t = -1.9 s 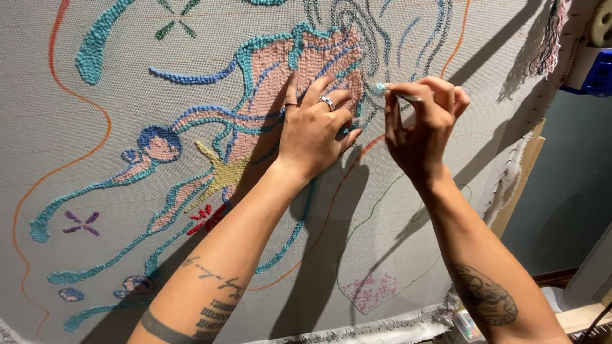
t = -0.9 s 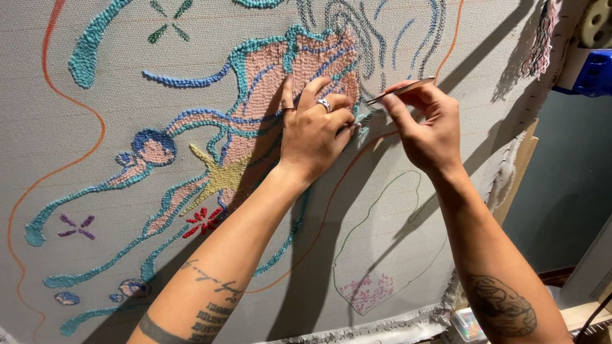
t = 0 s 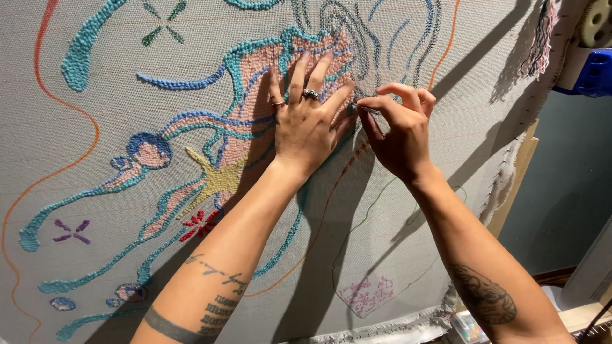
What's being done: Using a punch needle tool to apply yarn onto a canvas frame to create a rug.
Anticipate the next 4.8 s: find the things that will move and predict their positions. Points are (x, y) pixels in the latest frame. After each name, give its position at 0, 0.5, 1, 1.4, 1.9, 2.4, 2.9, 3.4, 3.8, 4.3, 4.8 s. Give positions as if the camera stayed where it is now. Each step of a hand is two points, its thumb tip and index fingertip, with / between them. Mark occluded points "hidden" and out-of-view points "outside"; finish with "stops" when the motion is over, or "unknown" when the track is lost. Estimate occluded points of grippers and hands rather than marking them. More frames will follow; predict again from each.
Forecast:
metal tweezers: (371, 108) (380, 103) (384, 101) (400, 95) (387, 95) (373, 99) (384, 105) (371, 109) (383, 104) (386, 105) (376, 106)
left hand: (358, 111)/(350, 82) (354, 115)/(350, 83) (352, 116)/(350, 83) (354, 118)/(350, 84) (356, 119)/(347, 129) (347, 130)/(335, 133) (345, 127)/(339, 122) (348, 125)/(350, 92) stops
right hand: (360, 111)/(360, 105) (366, 103)/(366, 98) (371, 101)/(371, 96) (378, 98)/(380, 89) (371, 99)/(372, 93) (364, 101)/(364, 98) (367, 116)/(368, 108) (360, 110)/(361, 108) (369, 106)/(371, 103) (372, 112)/(373, 103) (365, 109)/(365, 107)

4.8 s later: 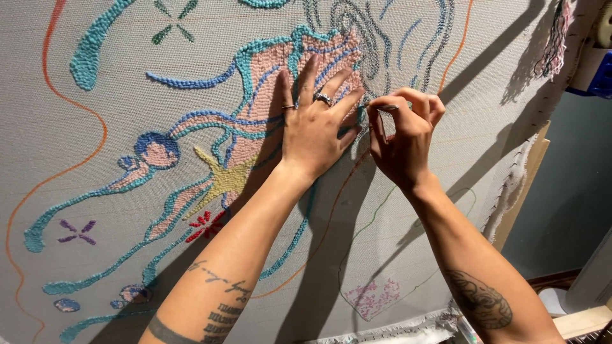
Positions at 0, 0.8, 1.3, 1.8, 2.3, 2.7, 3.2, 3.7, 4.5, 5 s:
metal tweezers: (383, 107) (393, 100) (400, 100) (369, 113) (387, 108) (370, 113) (380, 112) (408, 104) (413, 101) (401, 103)
right hand: (372, 110)/(372, 108) (377, 106)/(378, 98) (385, 98)/(384, 97) (361, 110)/(361, 106) (375, 106)/(373, 102) (362, 112)/(361, 108) (369, 114)/(371, 107) (390, 109)/(394, 98) (393, 104)/(399, 94) (388, 108)/(392, 98)

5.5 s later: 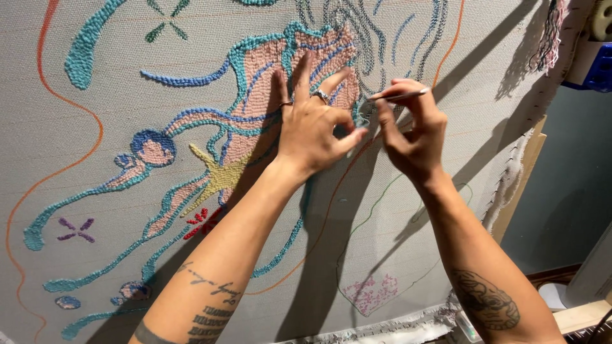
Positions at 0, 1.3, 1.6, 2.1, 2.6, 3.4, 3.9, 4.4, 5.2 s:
metal tweezers: (399, 96) (396, 96) (388, 103) (416, 91) (384, 103) (380, 104) (396, 98) (390, 102) (377, 106)
left hand: (363, 131)/(345, 138) (355, 121)/(355, 91) (351, 123)/(353, 89) (358, 124)/(355, 92) (349, 126)/(341, 135) (355, 122)/(355, 102) (358, 104)/(360, 105) (345, 93)/(343, 91) (353, 128)/(340, 121)
right hand: (379, 107)/(386, 93) (376, 106)/(382, 96) (373, 111)/(374, 102) (391, 94)/(397, 88) (371, 113)/(373, 101) (366, 113)/(368, 103) (378, 107)/(380, 95) (374, 113)/(374, 100) (365, 115)/(367, 105)

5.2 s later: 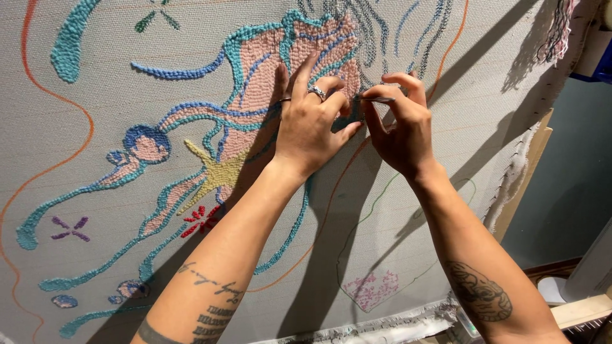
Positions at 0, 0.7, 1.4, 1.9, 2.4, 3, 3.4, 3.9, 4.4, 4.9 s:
metal tweezers: (378, 99) (380, 101) (382, 103) (401, 95) (400, 96) (379, 105) (382, 106) (420, 92) (383, 102) (400, 95)
teal yarn tuft: hidden hidden hidden hidden hidden hidden (358, 105) (384, 89) (359, 110) (360, 119)
left hand: (352, 122)/(339, 115) (342, 121)/(349, 84) (342, 121)/(349, 82) (344, 121)/(350, 82) (344, 123)/(351, 83) (344, 124)/(350, 84) (342, 121)/(350, 84) (344, 122)/(352, 85) (347, 124)/(352, 84) (349, 114)/(351, 117)
right hand: (365, 109)/(367, 98) (368, 107)/(368, 98) (367, 108)/(368, 97) (381, 96)/(385, 90) (385, 99)/(383, 88) (366, 107)/(365, 97) (370, 110)/(370, 97) (398, 91)/(406, 85) (370, 111)/(370, 100) (381, 103)/(388, 91)

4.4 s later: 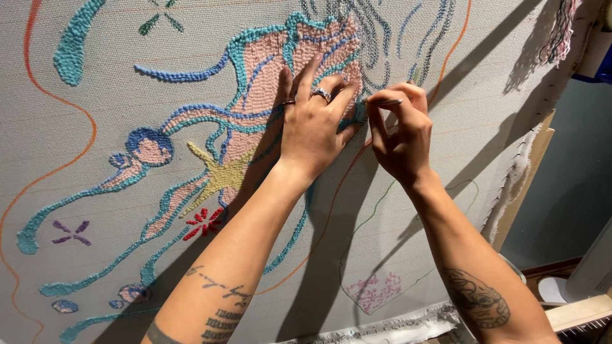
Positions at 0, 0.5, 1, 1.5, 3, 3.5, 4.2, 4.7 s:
metal tweezers: (384, 102) (402, 95) (378, 100) (378, 101) (378, 114) (384, 111) (432, 94) (403, 111)
teal yarn tuft: (361, 110) (361, 119) (358, 142) (352, 148) hidden hidden hidden hidden
left hand: (348, 124)/(353, 84) (350, 114)/(351, 117) (350, 135)/(340, 122) (344, 138)/(347, 143) (347, 133)/(341, 138) (362, 114)/(360, 112) (370, 113)/(366, 116) (381, 132)/(358, 127)
right hand: (371, 111)/(372, 100) (382, 104)/(389, 91) (368, 111)/(366, 103) (366, 109)/(367, 99) (368, 115)/(366, 105) (369, 121)/(371, 109) (415, 99)/(418, 94) (392, 110)/(396, 103)

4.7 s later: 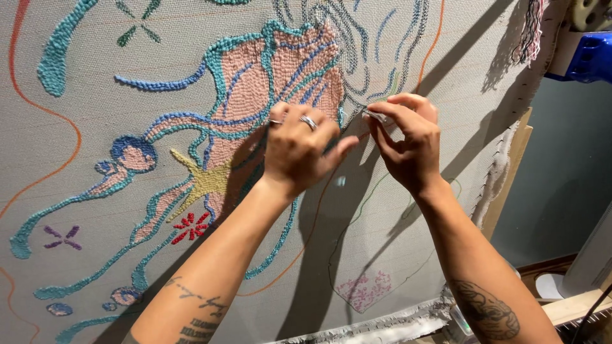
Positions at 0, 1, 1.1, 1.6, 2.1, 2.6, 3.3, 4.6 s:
metal tweezers: (376, 116) (349, 121) (349, 120) (373, 114) (357, 115) (360, 119) (370, 116) (365, 115)
left hand: (355, 137)/(332, 133) (326, 144)/(314, 145) (325, 142)/(317, 141) (319, 138)/(321, 130) (323, 136)/(319, 133) (330, 133)/(325, 132) (331, 137)/(323, 109) (328, 138)/(323, 107)
right hand: (366, 115)/(368, 108) (340, 120)/(338, 112) (340, 119)/(340, 113) (354, 112)/(352, 109) (343, 111)/(341, 111) (341, 118)/(342, 114) (350, 112)/(350, 109) (344, 111)/(344, 106)

